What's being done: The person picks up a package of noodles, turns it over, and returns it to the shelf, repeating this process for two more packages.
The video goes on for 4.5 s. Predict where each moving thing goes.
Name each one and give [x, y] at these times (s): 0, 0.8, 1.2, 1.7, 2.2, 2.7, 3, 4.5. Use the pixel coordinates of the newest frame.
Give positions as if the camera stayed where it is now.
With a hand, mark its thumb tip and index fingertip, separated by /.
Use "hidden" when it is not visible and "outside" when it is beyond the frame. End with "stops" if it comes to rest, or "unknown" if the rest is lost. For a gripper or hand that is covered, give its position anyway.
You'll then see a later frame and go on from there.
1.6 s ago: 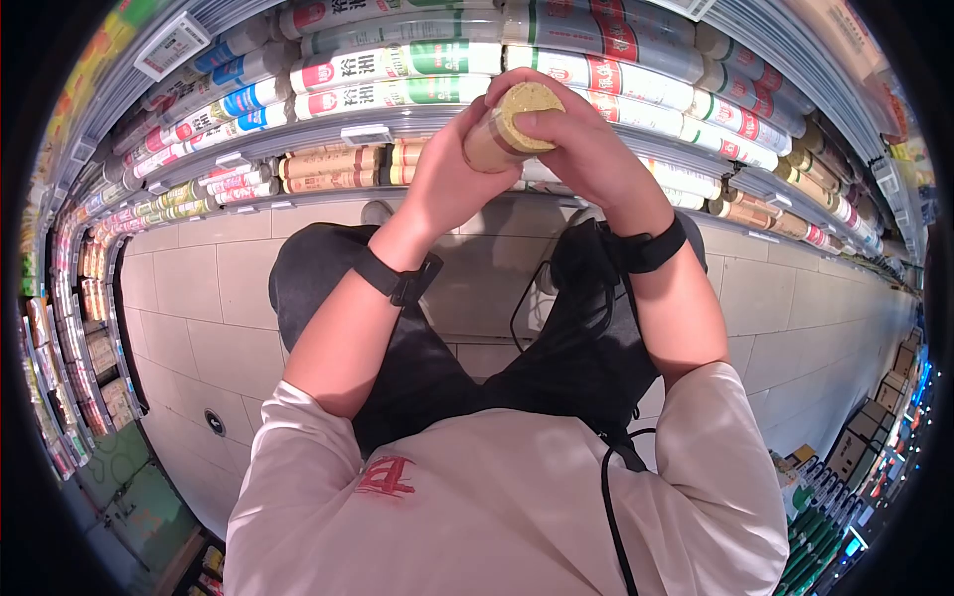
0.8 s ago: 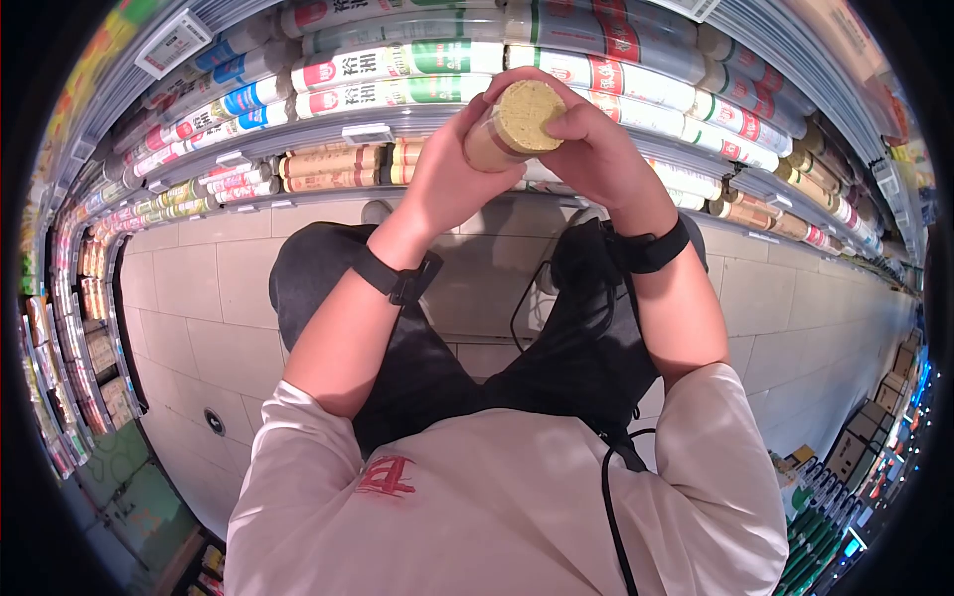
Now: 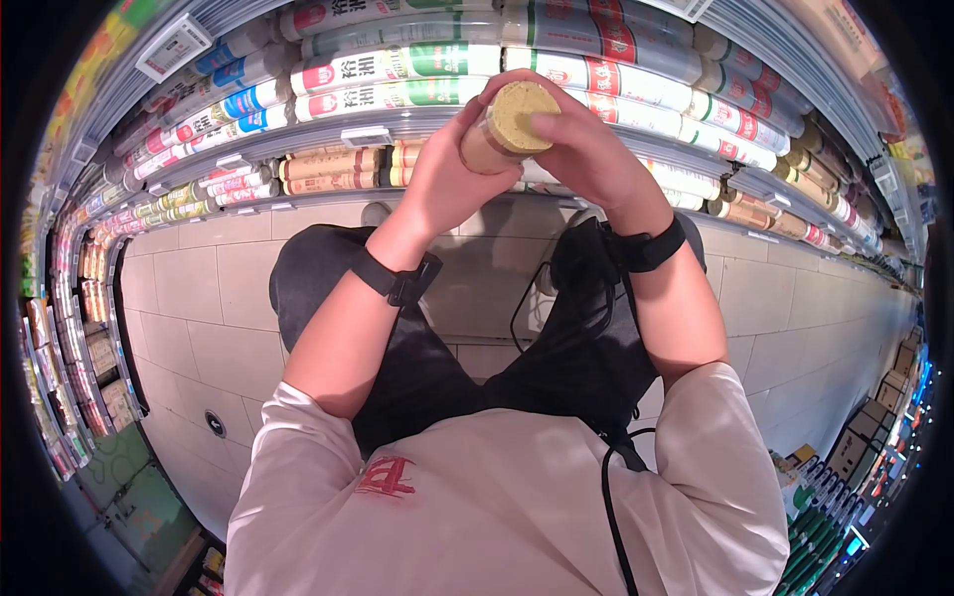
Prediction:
tan paper-wrapped noodle roll: [504, 131] [382, 125] [428, 190] [337, 167] [323, 156] [332, 145] [329, 151] hidden
left hand: [519, 172]/[498, 106] [443, 155]/[433, 116] [204, 154]/[171, 157] [295, 131]/[295, 134] [357, 167]/[353, 171] [370, 175]/[372, 171] [383, 165]/[379, 166] [510, 133]/[514, 142]
right hand: [530, 113]/[485, 86] [475, 201]/[464, 141] [458, 228]/[443, 203] [348, 178]/[357, 186] [344, 167]/[348, 170] [353, 157]/[366, 138] [357, 163]/[376, 149] [740, 86]/[761, 66]

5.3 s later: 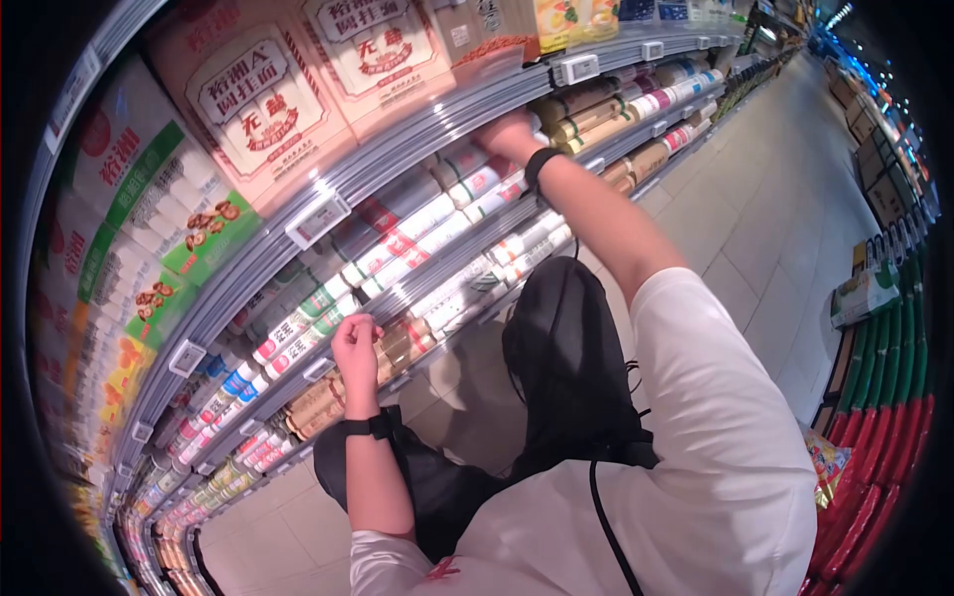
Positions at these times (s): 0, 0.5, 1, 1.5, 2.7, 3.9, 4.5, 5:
white noodle roll with red band and green stripe: hidden hidden hidden hidden hidden [461, 156] [437, 222] [395, 353]
right hand: [462, 118]/[474, 93] [474, 103]/[481, 82] [470, 108]/[482, 89] [409, 145]/[419, 99] [426, 163]/[425, 134] [471, 168]/[445, 137] [438, 246]/[407, 226] [368, 317]/[368, 308]

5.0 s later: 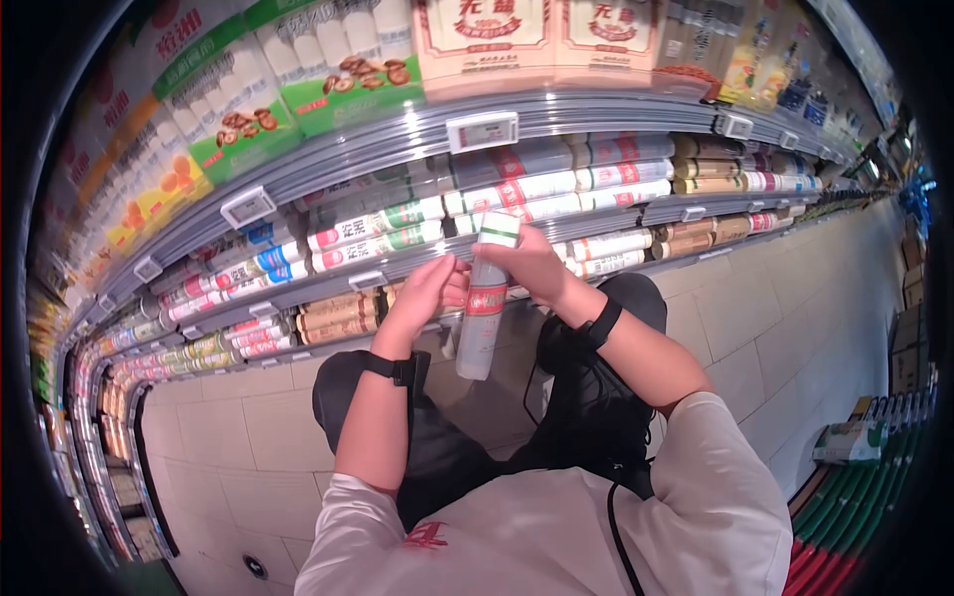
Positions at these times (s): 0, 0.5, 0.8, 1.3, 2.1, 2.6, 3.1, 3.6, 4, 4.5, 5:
white noodle roll with red band and green stripe: [486, 297] [486, 266] [444, 258] [456, 260] [474, 246] [468, 247] [468, 248] [467, 248] [467, 248] [471, 250] [477, 252]
left hand: [452, 259]/[468, 269] [480, 265]/[489, 274] [438, 257]/[453, 258] [461, 272]/[465, 262] [479, 275]/[483, 264] [478, 278]/[480, 263] [479, 276]/[483, 262] [477, 274]/[481, 264] [461, 258]/[474, 268] [462, 254]/[468, 268] [450, 244]/[470, 256]
right hand: [478, 250]/[477, 241] [479, 200]/[467, 208] [442, 227]/[426, 243] [448, 241]/[439, 253] [471, 219]/[459, 217] [470, 218]/[453, 221] [469, 218]/[453, 222] [469, 217]/[453, 224] [469, 216]/[453, 225] [465, 215]/[459, 230] [476, 213]/[466, 217]

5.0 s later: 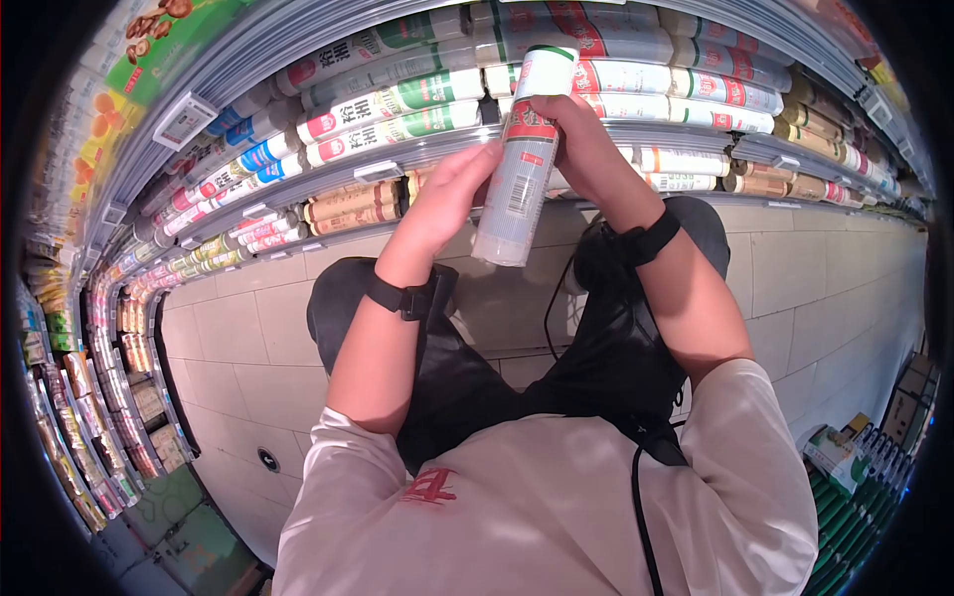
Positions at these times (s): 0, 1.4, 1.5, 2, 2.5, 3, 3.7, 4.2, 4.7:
white noodle roll with red band and green stripe: [526, 155] [526, 137] [526, 138] [530, 95] [547, 47] hidden hidden hidden hidden
left hand: [488, 141]/[515, 159] [498, 165]/[511, 160] [520, 184]/[528, 170] [521, 230]/[516, 209] [513, 225]/[515, 202] [505, 223]/[509, 204] [515, 220]/[510, 206] stops
right hand: [532, 100]/[516, 103] [521, 110]/[509, 94] [511, 132]/[516, 104] [520, 115]/[457, 83] [509, 44]/[515, 14] [515, 28]/[537, 1] [705, 41]/[711, 23] [736, 20]/[747, 8] [716, 71]/[731, 41]

